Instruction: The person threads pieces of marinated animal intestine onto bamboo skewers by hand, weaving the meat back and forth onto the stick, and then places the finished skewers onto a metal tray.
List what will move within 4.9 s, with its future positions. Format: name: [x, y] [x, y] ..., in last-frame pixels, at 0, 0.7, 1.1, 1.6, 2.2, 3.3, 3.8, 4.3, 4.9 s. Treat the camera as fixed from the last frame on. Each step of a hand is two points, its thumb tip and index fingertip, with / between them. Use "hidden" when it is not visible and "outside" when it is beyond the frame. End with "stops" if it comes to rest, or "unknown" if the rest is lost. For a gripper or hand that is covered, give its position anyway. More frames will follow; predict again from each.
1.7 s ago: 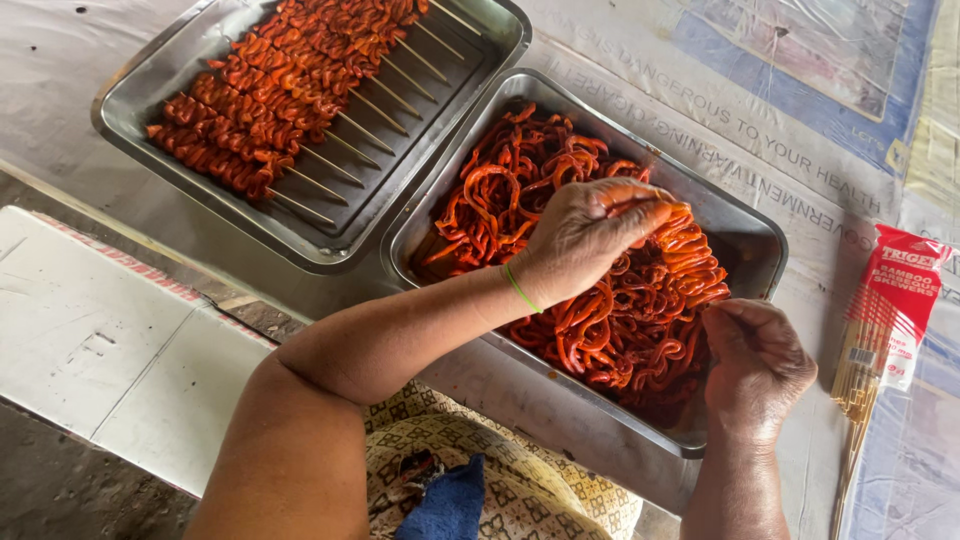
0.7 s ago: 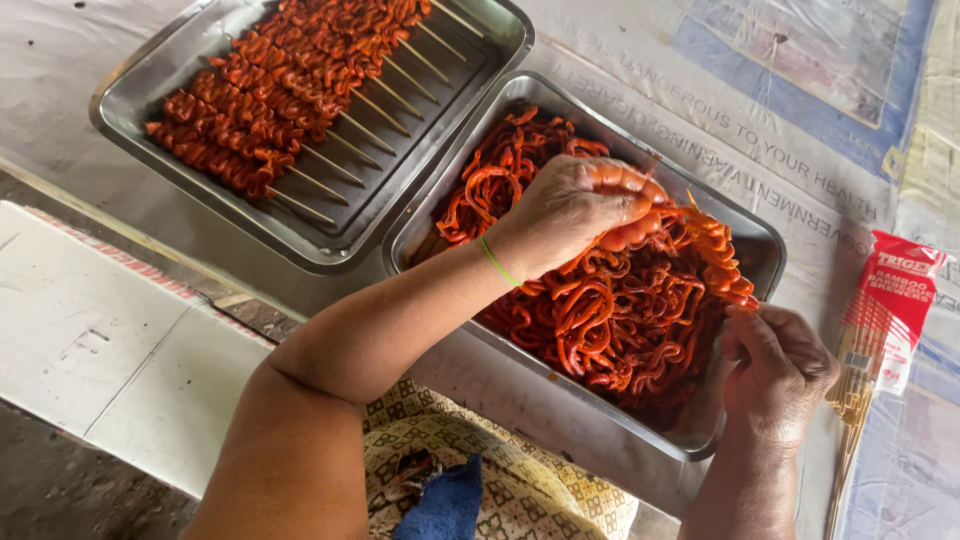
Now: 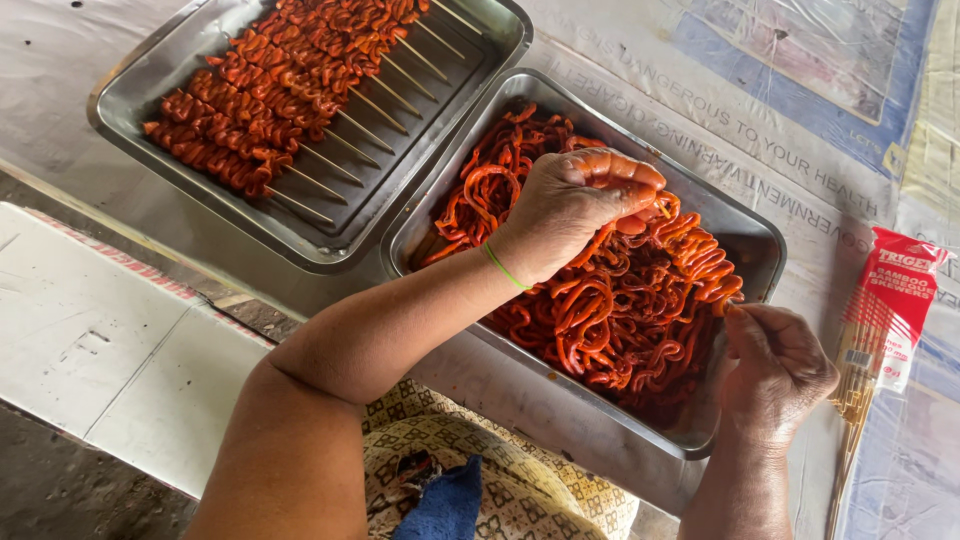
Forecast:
bamboo skewer full of marinated intestine: [699, 256] [703, 254] [718, 257] [697, 259] [690, 259] [699, 256] [694, 260] [683, 256] [698, 254]
left hand: [645, 189]/[655, 182] [654, 212]/[668, 211] [645, 199]/[656, 197] [640, 195]/[651, 192] [653, 217]/[658, 208] [641, 184]/[648, 183] [658, 206]/[666, 197] [674, 242]/[673, 220] [650, 189]/[666, 180]
right hand: [737, 316]/[741, 314] [732, 314]/[735, 307] [745, 319]/[753, 315] [734, 322]/[748, 321] [718, 320]/[731, 313] [733, 317]/[744, 313] [717, 314]/[729, 308] [705, 313]/[708, 306] [729, 316]/[732, 306]

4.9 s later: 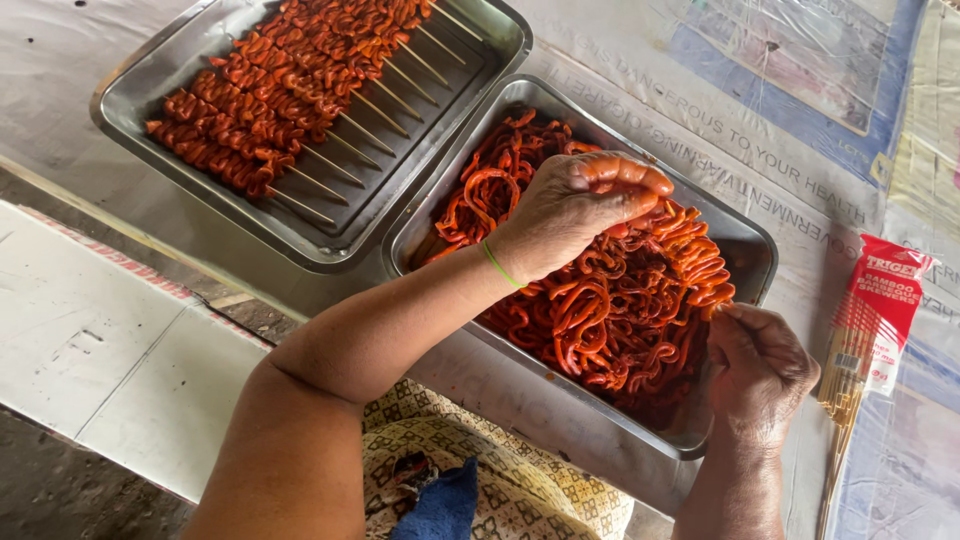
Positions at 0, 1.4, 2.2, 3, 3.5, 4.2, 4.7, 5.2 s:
left hand: [650, 194]/[666, 185] [672, 220]/[682, 205] [648, 194]/[657, 189] [648, 189]/[654, 179] [657, 204]/[666, 182] [669, 210]/[677, 208] [661, 212]/[675, 200] [644, 215]/[653, 208]

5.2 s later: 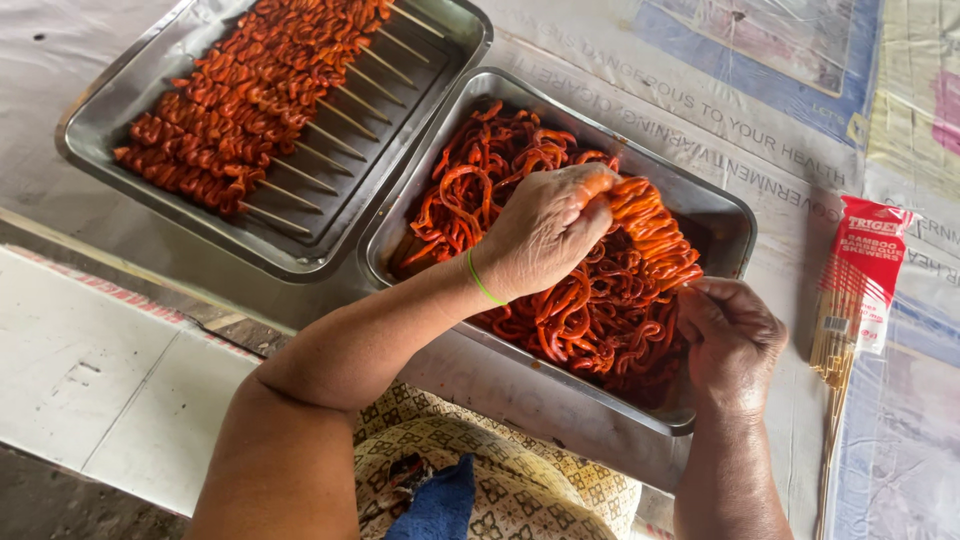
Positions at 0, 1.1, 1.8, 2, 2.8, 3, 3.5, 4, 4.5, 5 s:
bamboo skewer full of marinated intestine: [655, 235] [640, 219] [588, 193] [445, 173] [176, 181] [165, 165] stops
red packet of bamboo skewers: [859, 280] [859, 280] [859, 280] [859, 280] [859, 280] [859, 280] [859, 280] [859, 280] [793, 200] [765, 203]
left hand: [605, 199]/[614, 192] [653, 256]/[663, 247] [492, 283]/[484, 247] [421, 282]/[407, 248] [207, 289]/[164, 258] [211, 278]/[162, 245] [229, 298]/[185, 272] [314, 296]/[286, 262] [408, 303]/[401, 272] [465, 303]/[465, 269]
right hand: [692, 294]/[694, 286] [663, 299]/[658, 293] [636, 279]/[632, 270] [528, 241]/[522, 237] [248, 208]/[258, 206] [242, 227]/[241, 219] [598, 199]/[595, 191] [771, 291]/[801, 290] [763, 253]/[823, 240] [778, 251]/[794, 237]

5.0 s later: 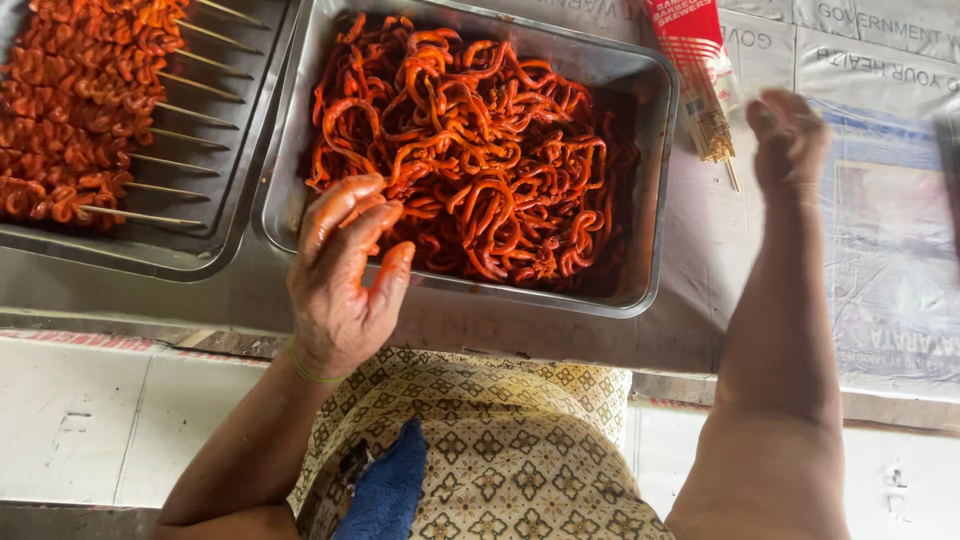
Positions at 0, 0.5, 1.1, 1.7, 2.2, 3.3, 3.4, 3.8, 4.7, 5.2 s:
thin bamboo skewer: [726, 159] [765, 218] [765, 211] [831, 219] [837, 53] [588, 108] [585, 109] [582, 110] [587, 116] [589, 114]
strand of red marinated intestine: hidden hidden [546, 156] [596, 158] [572, 52] [540, 67] [539, 66] [540, 70] [545, 74] [553, 69]
left hand: [405, 247]/[392, 210] [462, 180]/[458, 147] [528, 185]/[516, 191] [590, 168]/[576, 163] outside [529, 52]/[542, 43] [527, 52]/[540, 41] [534, 58]/[546, 49] [523, 51]/[538, 43] [528, 60]/[541, 50]
right hand: [736, 116]/[750, 96] [792, 254]/[798, 258] [789, 255]/[785, 254] [821, 287]/[820, 277] [801, 142]/[817, 130] [617, 159]/[615, 154] [616, 159]/[614, 155] [615, 160]/[612, 155] [620, 159]/[624, 149] [621, 159]/[622, 149]

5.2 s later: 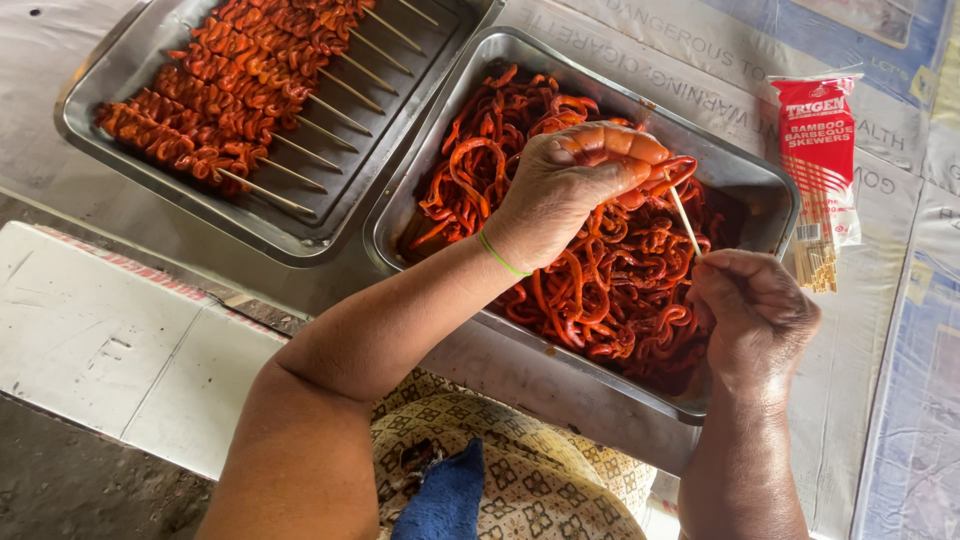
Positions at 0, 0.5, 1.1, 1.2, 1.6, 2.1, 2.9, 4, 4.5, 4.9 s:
thin bamboo skewer: [684, 218] [684, 218] [693, 215] [708, 214] [676, 221] [676, 222] [730, 211] [689, 218] [717, 208] [709, 219]
strand of red marinated intestine: [663, 175] [665, 177] [688, 200] [699, 199] [646, 189] [656, 189] [712, 187] [677, 190] [698, 179] [679, 189]
left hand: [640, 162]/[655, 155] [645, 165]/[663, 158] [661, 209]/[673, 198] [652, 201]/[662, 193] [636, 156]/[649, 156] [634, 167]/[644, 155] [652, 183]/[664, 175] [654, 181]/[665, 173] [655, 182]/[672, 176] [640, 164]/[654, 160]
right hand: [707, 268]/[710, 260] [704, 270]/[710, 263] [707, 270]/[713, 263] [716, 268]/[724, 260] [700, 265]/[710, 263] [698, 267]/[711, 263] [748, 263]/[749, 255] [714, 267]/[721, 259] [756, 260]/[751, 260] [756, 275]/[763, 270]

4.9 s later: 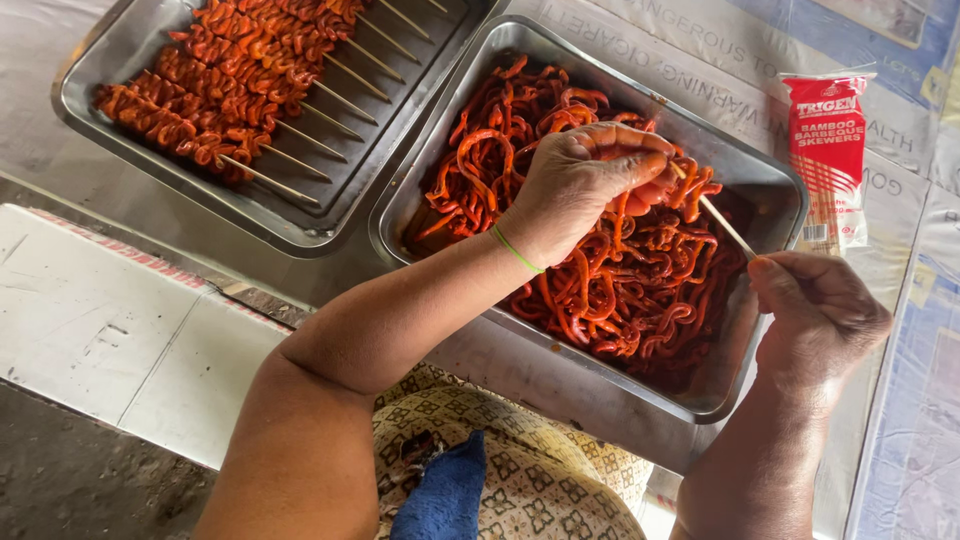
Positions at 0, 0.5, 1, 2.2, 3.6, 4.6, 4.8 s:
thin bamboo skewer: [717, 214] [713, 216] [690, 210] [739, 189] [691, 200] stops
strand of red marinated intestine: [689, 183] [678, 177] [667, 171] [717, 151] [664, 162] stops
left hand: [652, 156]/[666, 153] [643, 150]/[656, 139] [656, 156]/[669, 150] [652, 151]/[674, 145] [646, 150]/[660, 138] [634, 125]/[646, 121] [633, 125]/[647, 117]
right hand: [763, 271]/[770, 266] [762, 273]/[771, 273] [723, 260]/[736, 262] [759, 255]/[759, 247] [723, 258]/[733, 252] [746, 257]/[754, 256] [742, 257]/[753, 255]

